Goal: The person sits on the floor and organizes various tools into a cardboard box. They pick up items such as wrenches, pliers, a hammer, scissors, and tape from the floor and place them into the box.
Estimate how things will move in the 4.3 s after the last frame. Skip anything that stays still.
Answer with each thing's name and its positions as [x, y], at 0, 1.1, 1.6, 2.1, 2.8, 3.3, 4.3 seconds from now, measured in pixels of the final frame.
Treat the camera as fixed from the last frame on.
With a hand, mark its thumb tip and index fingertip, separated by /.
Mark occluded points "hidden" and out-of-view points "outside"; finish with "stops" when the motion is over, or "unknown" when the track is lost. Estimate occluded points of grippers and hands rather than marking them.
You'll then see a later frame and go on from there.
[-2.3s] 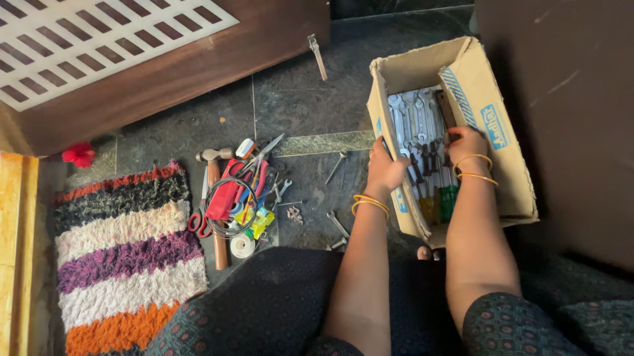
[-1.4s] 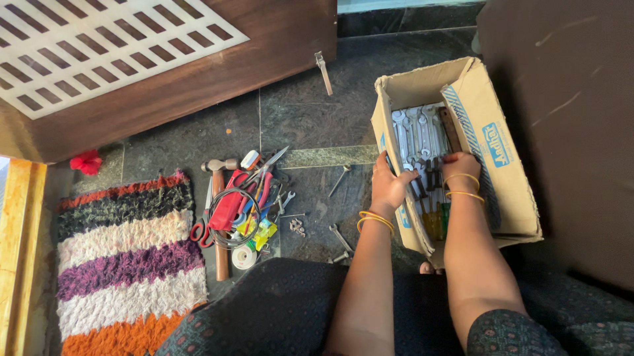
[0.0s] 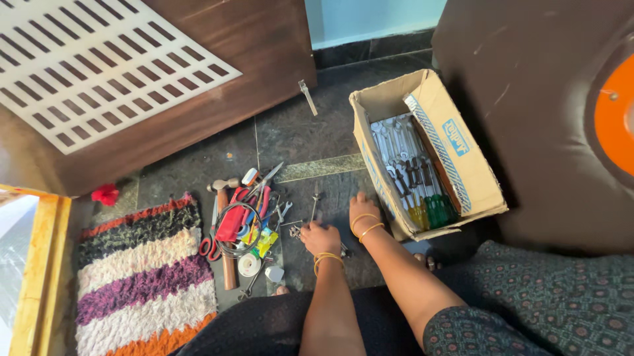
open cardboard box: [426, 153] [426, 153] [426, 153] [413, 165] [410, 163] [403, 163] [406, 157]
left hand: [325, 227]/[317, 223] [308, 230]/[307, 227] [342, 204]/[341, 205] [373, 194]/[338, 180] [370, 205]/[364, 190] [367, 204]/[364, 198] [329, 205]/[329, 210]
right hand: [356, 209]/[356, 204] [333, 174]/[335, 177] [386, 197]/[383, 189] [379, 206]/[373, 193] [379, 184]/[381, 183] [366, 195]/[365, 188] [372, 159]/[370, 158]

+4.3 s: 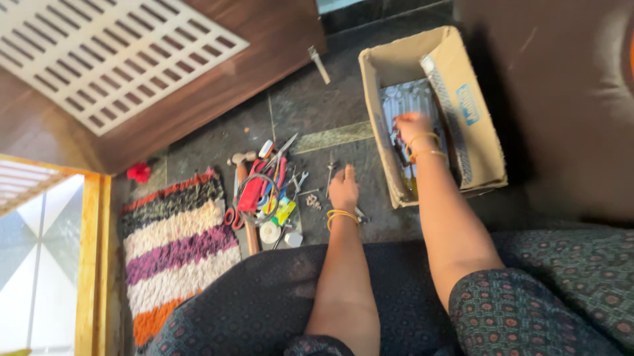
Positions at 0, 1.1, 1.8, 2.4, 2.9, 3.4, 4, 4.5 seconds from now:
open cardboard box: [431, 117] [431, 117] [431, 117] [440, 122] [453, 122] [454, 123] [455, 122] [445, 118]
small steel wrench: [360, 215] [351, 227] [402, 81] hidden hidden hidden hidden hidden
left hand: [350, 169]/[350, 174] [337, 205]/[338, 204] [369, 129]/[365, 126] [392, 141]/[379, 125] [402, 145]/[387, 126] [403, 142]/[384, 126] [403, 141]/[385, 124] [390, 142]/[377, 132]
right hand: [396, 119]/[393, 119] [350, 196]/[351, 197] [396, 93]/[399, 87] [405, 117]/[409, 114] [403, 117]/[406, 115] [405, 117]/[408, 115] [405, 119]/[407, 116] [376, 91]/[381, 94]

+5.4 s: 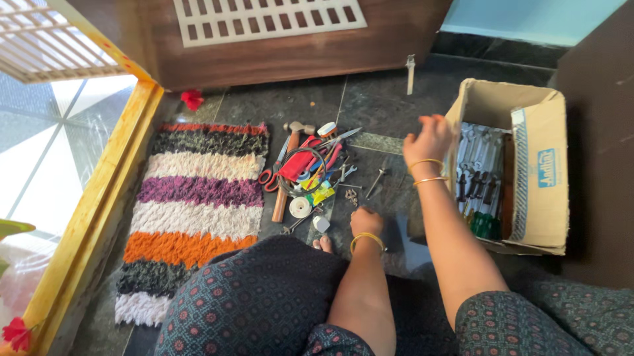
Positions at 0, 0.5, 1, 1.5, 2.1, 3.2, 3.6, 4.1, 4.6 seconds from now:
open cardboard box: [507, 166] [507, 166] [507, 166] [507, 166] [507, 166] [519, 172] stops
slim metal rod tool with knob: [375, 182] [378, 192] [377, 181] [419, 123] [469, 122] hidden hidden hidden hidden
short steel bolt: hidden hidden hidden [408, 132] [458, 118] hidden hidden hidden hidden
left hand: [371, 213]/[370, 212] [383, 217]/[364, 220] [371, 194]/[369, 195] [407, 124]/[410, 130] [457, 119]/[460, 117] [472, 175]/[457, 167] [473, 176]/[456, 166] [477, 176]/[458, 165] [479, 176]/[457, 166]
right hand: [409, 140]/[419, 128] [386, 189]/[382, 181] [380, 186]/[381, 190] [411, 139]/[414, 137] [459, 137]/[461, 137] [471, 197]/[493, 189] [473, 190]/[488, 188] [471, 184]/[481, 183] [471, 184]/[484, 182]

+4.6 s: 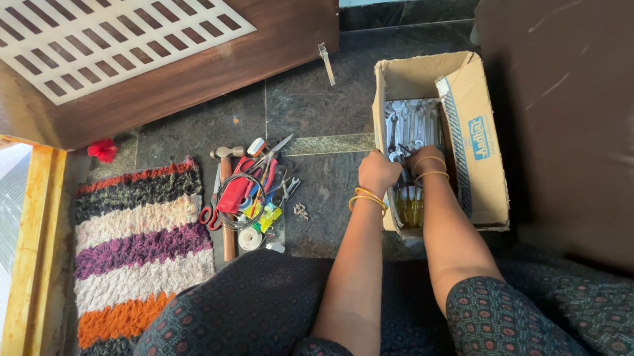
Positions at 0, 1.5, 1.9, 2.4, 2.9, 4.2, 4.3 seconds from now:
open cardboard box: [442, 143] [442, 144] [441, 143] [440, 144] [429, 144] [354, 169] [346, 174]
left hand: [399, 165]/[379, 159] [397, 166]/[379, 158] [394, 166]/[378, 158] [393, 166]/[377, 158] [357, 173]/[354, 175] [287, 174]/[291, 175] [283, 167]/[295, 170]
right hand: [403, 166]/[415, 160] [419, 147]/[426, 150] [423, 144]/[421, 153] [419, 147]/[418, 153] [379, 119]/[378, 122] [294, 182]/[298, 153] [289, 177]/[287, 157]

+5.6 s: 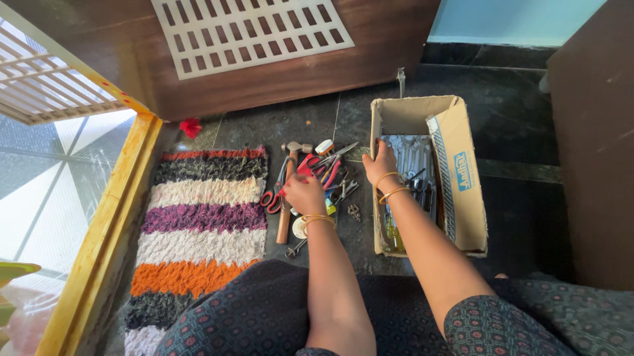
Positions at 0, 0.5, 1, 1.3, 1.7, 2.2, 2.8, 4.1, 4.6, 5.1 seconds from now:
coiled black cable: [305, 178] [283, 132] [394, 108] [412, 141] [404, 151] stops
left hand: [308, 179]/[303, 178] [269, 141]/[265, 138] [356, 131]/[353, 124] [376, 173]/[361, 156] [375, 178]/[364, 161] [374, 175]/[366, 163] [344, 181]/[344, 181] [332, 216]/[320, 217] [334, 223]/[319, 221] [333, 225]/[322, 230]
right hand: [365, 155]/[378, 138] [365, 152]/[373, 144] [435, 108]/[427, 104] [443, 135]/[438, 139] [418, 157]/[418, 156] [410, 173]/[413, 175] [385, 147]/[385, 152] [365, 151]/[376, 148] stops

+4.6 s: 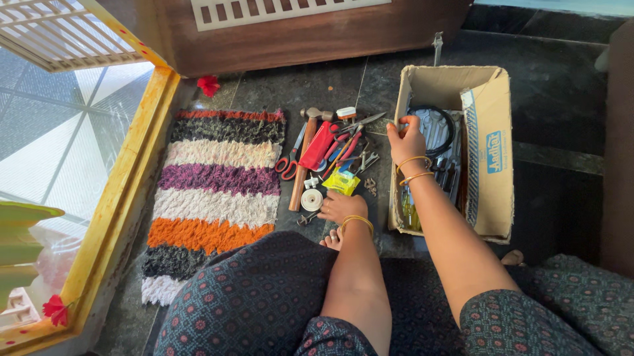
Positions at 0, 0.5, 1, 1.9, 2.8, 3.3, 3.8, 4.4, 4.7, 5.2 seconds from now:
small green screwdriver: hidden hidden [325, 187] [323, 178] [433, 127] [428, 165] hidden hidden hidden hidden
small blue and yellow packet: hidden [335, 195] [341, 191] hidden [334, 213] stops
left hand: [347, 199]/[331, 195] [346, 201]/[333, 204] [347, 199]/[341, 191] [338, 171]/[326, 175] [425, 128]/[428, 132] [422, 126]/[402, 121] [394, 165]/[387, 160] stops
right hand: [388, 126]/[401, 124] [388, 127]/[401, 125] [389, 126]/[402, 124] [418, 128]/[417, 132] [437, 114]/[434, 114] [425, 151]/[425, 153] [408, 184]/[411, 187] [402, 194]/[404, 198] [403, 200]/[404, 194] [403, 198]/[408, 191]

